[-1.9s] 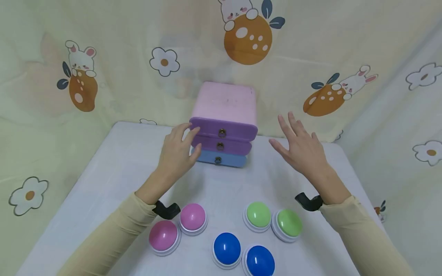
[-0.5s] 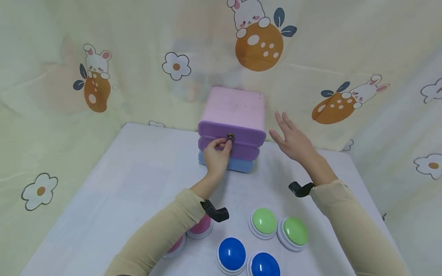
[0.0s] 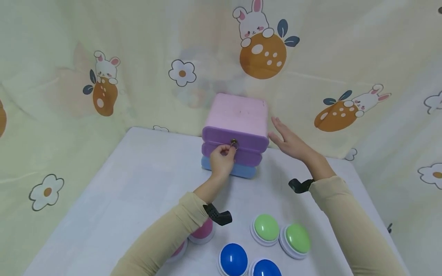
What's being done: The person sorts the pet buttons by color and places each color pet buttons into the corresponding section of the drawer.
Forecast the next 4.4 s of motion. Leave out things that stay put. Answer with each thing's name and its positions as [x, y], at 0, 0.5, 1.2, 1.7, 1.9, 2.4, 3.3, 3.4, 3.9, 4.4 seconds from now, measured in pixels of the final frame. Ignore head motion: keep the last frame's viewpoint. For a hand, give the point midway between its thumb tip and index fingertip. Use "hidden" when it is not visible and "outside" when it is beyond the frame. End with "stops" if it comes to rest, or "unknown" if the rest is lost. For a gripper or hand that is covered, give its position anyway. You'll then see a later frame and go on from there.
purple plastic drawer: [235, 139] [235, 146] [233, 159] stops
pink pet button: [180, 250] [180, 250] [180, 250] [180, 250] [180, 250] [180, 250] [180, 250] [180, 250] [180, 239] [181, 239]
left hand: [241, 148] [242, 154] [239, 172] [240, 176] [241, 177] [236, 178] [198, 235] [197, 239] [192, 244] [191, 242]

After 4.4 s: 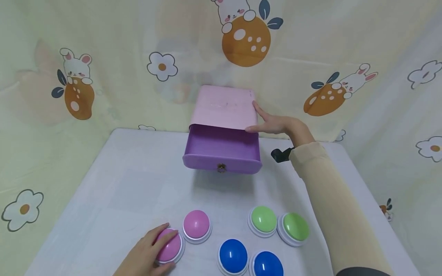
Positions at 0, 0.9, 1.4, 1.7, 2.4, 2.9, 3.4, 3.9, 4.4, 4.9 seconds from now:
pink pet button: [169, 246] [172, 250] [176, 245] [179, 239] [193, 221] [203, 200] [205, 165] [202, 141] [212, 140] [217, 144]
left hand: [185, 244] [187, 248] [190, 245] [194, 241] [206, 227] [215, 206] [217, 169] [216, 140] [224, 137] [229, 143]

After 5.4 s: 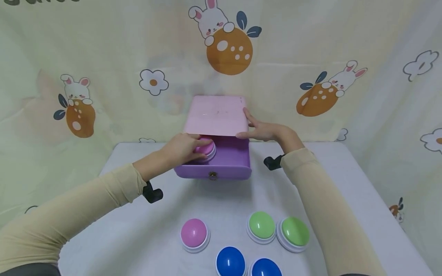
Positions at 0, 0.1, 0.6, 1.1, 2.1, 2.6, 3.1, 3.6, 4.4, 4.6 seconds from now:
pink pet button: [205, 149] [205, 148] [205, 142] [202, 142] [195, 140] stops
pink pet button: [195, 234] [195, 234] [195, 234] [195, 234] [195, 234] [192, 232] [193, 232] [192, 233] [191, 227] [189, 218]
left hand: [217, 150] [217, 149] [211, 144] [203, 142] [194, 216] [202, 231] [200, 228] [201, 230] [199, 226] [197, 217]

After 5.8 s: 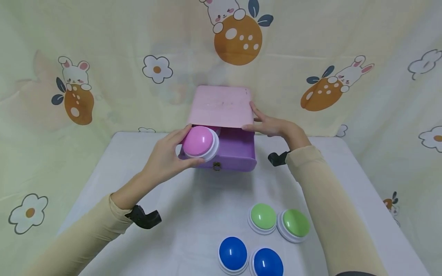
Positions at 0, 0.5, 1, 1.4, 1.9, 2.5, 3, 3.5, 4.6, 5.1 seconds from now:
pink pet button: [200, 143] [212, 139] [226, 143] [234, 144] [237, 142] [239, 138] [239, 135] [234, 133] stops
left hand: [206, 144] [219, 138] [232, 142] [241, 142] [241, 144] [236, 140] [232, 137] [201, 144] [194, 155] [194, 153]

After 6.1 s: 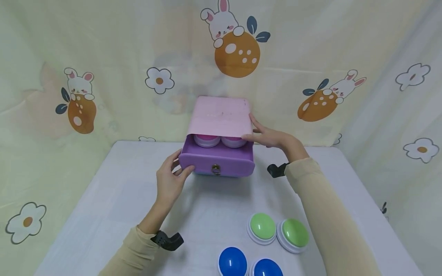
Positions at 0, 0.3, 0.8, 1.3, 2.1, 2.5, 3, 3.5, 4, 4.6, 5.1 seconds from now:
purple plastic drawer: [217, 160] [217, 161] [217, 160] [218, 157] [218, 154] [218, 152] [219, 149] [219, 146] [219, 144] [219, 142] [220, 140]
left hand: [197, 158] [197, 156] [198, 154] [200, 151] [200, 146] [200, 145] [201, 141] [202, 140] [202, 138] stops

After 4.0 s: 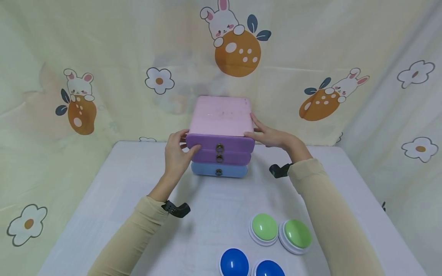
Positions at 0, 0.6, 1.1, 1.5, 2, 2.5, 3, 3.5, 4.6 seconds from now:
purple plastic drawer: [220, 158] [220, 158] [220, 158] [220, 158] [220, 158] [220, 158] [219, 157] [218, 163] [218, 175]
left hand: [203, 138] [203, 137] [202, 136] [199, 147] [218, 165] [225, 161] [226, 162] [227, 169] [209, 183]

